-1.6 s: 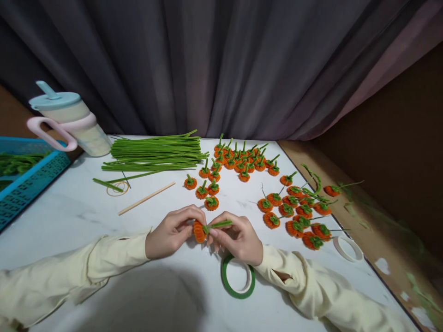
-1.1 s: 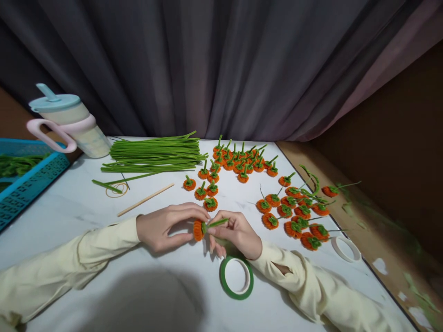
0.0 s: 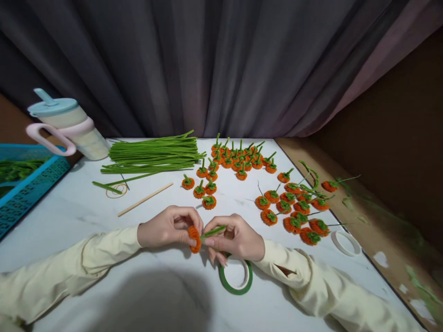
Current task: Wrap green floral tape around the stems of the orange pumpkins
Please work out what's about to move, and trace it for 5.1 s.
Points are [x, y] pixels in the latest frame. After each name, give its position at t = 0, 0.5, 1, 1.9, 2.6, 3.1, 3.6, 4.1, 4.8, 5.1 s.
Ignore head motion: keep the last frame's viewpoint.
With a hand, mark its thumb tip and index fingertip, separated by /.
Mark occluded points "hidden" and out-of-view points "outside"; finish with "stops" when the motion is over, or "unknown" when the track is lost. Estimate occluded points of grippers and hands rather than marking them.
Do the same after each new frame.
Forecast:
orange pipe-cleaner pumpkin with green stem: [197, 238] [194, 239] [196, 239] [193, 235] [197, 232] [199, 220] [197, 216] [199, 221] stops
left hand: [199, 242]/[195, 234] [196, 245]/[195, 235] [201, 244]/[197, 241] [197, 236]/[197, 229] [203, 216]/[207, 219] [202, 218]/[202, 216] [192, 219]/[201, 210] [187, 226]/[206, 224] [189, 229]/[208, 222] [187, 225]/[206, 220]
right hand: [205, 242]/[204, 240] [205, 241]/[201, 243] [203, 243]/[203, 245] [210, 250]/[202, 241] [204, 235]/[207, 246] [204, 225]/[209, 227] [207, 219]/[201, 213] [205, 218]/[209, 197] [203, 221]/[207, 219] [203, 218]/[208, 223]

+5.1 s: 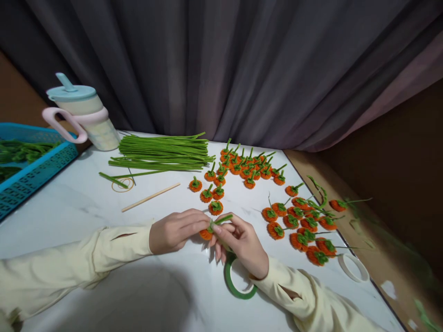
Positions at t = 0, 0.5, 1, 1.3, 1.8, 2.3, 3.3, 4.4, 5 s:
left hand: [194, 230]/[216, 228] [193, 231]/[217, 229] [193, 230]/[214, 231] [192, 229]/[215, 229] [198, 228]/[212, 230] [198, 232]/[213, 234] [207, 234]/[211, 227] [199, 227]/[212, 229] [199, 229]/[215, 227]
right hand: [214, 225]/[216, 230] [216, 224]/[214, 234] [213, 228]/[214, 233] [213, 230]/[214, 233] [213, 231]/[214, 227] [215, 235]/[217, 232] [218, 232]/[219, 233] [218, 230]/[220, 241] [218, 228]/[222, 233]

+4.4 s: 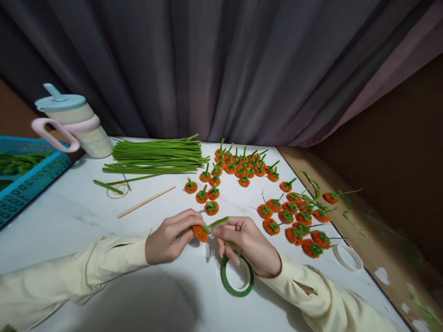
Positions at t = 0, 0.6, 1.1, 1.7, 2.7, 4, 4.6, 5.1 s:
orange pipe-cleaner pumpkin with green stem: [203, 231] [203, 231] [204, 234] [203, 231] [201, 233] [200, 233] [196, 242] [195, 239]
left hand: [194, 228]/[207, 229] [194, 229]/[209, 227] [194, 232]/[209, 229] [198, 230]/[208, 229] [199, 233]/[204, 229] [196, 233]/[203, 238] [194, 259]/[204, 251] [195, 250]/[197, 239]
right hand: [212, 229]/[214, 240] [212, 227]/[216, 232] [213, 229]/[212, 233] [210, 228]/[209, 230] [210, 231]/[212, 237] [218, 243]/[213, 237] [205, 242]/[210, 247] [204, 242]/[209, 243]

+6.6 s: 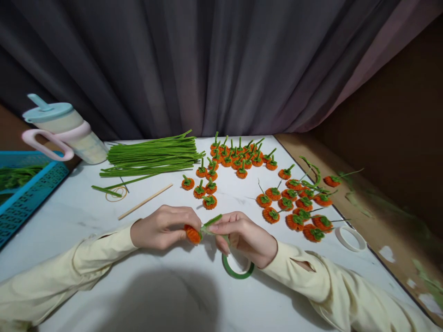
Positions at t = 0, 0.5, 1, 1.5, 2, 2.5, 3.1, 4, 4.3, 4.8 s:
orange pipe-cleaner pumpkin with green stem: [195, 233] [196, 237] [195, 240] [191, 260] [191, 268] [190, 270] [186, 306] [184, 290] [185, 276] [190, 261]
left hand: [193, 232]/[200, 236] [193, 236]/[206, 242] [193, 239]/[200, 249] [191, 268]/[196, 245] [188, 277]/[196, 256] [189, 272]/[196, 262] [186, 327]/[198, 309] [182, 299]/[188, 275] [185, 281]/[192, 264] [188, 254]/[193, 259]
right hand: [208, 229]/[218, 243] [202, 232]/[220, 246] [200, 238]/[211, 245] [199, 270]/[205, 259] [209, 282]/[201, 271] [211, 280]/[204, 271] [197, 317]/[207, 299] [210, 299]/[197, 298] [211, 288]/[193, 285] [212, 276]/[201, 278]

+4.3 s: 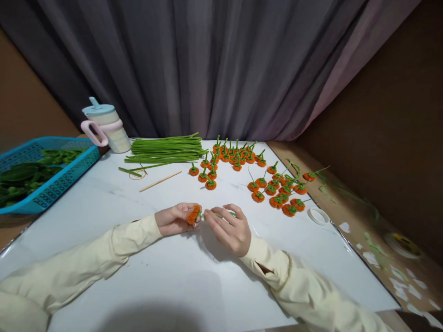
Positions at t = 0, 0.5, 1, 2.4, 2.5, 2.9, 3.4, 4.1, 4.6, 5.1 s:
orange pipe-cleaner pumpkin with green stem: [195, 215] [198, 209] [196, 217] [191, 215] [191, 211] [189, 213] [191, 209] [185, 215] [184, 221] hidden
left hand: [196, 216]/[199, 213] [197, 204]/[199, 212] [197, 226]/[200, 220] [193, 222]/[197, 220] [193, 219]/[194, 215] [193, 208]/[194, 212] [198, 202]/[199, 209] [192, 221]/[191, 224] [192, 226]/[191, 228] [189, 216]/[186, 226]
right hand: [213, 222]/[201, 218] [213, 216]/[205, 218] [201, 221]/[203, 225] [198, 215]/[200, 215] [197, 215]/[198, 215] [197, 213]/[196, 209] [198, 209]/[200, 214] [194, 221]/[196, 221] [200, 219]/[194, 223] [199, 217]/[194, 219]

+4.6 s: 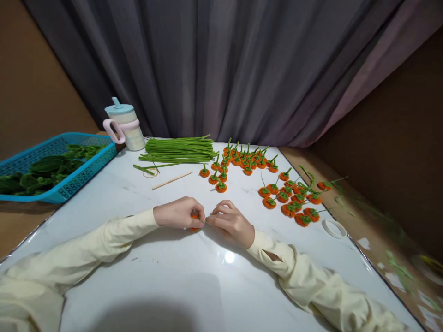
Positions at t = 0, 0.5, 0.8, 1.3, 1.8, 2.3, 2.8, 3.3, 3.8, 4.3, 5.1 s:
left hand: [203, 227]/[202, 229] [200, 217]/[197, 227] [199, 222]/[194, 226] [204, 215]/[202, 222] [201, 221]/[194, 227] [205, 215]/[199, 222] [198, 217]/[196, 225] [207, 216]/[199, 220] [200, 218]/[194, 226] [207, 212]/[203, 215] [196, 213]/[200, 221]

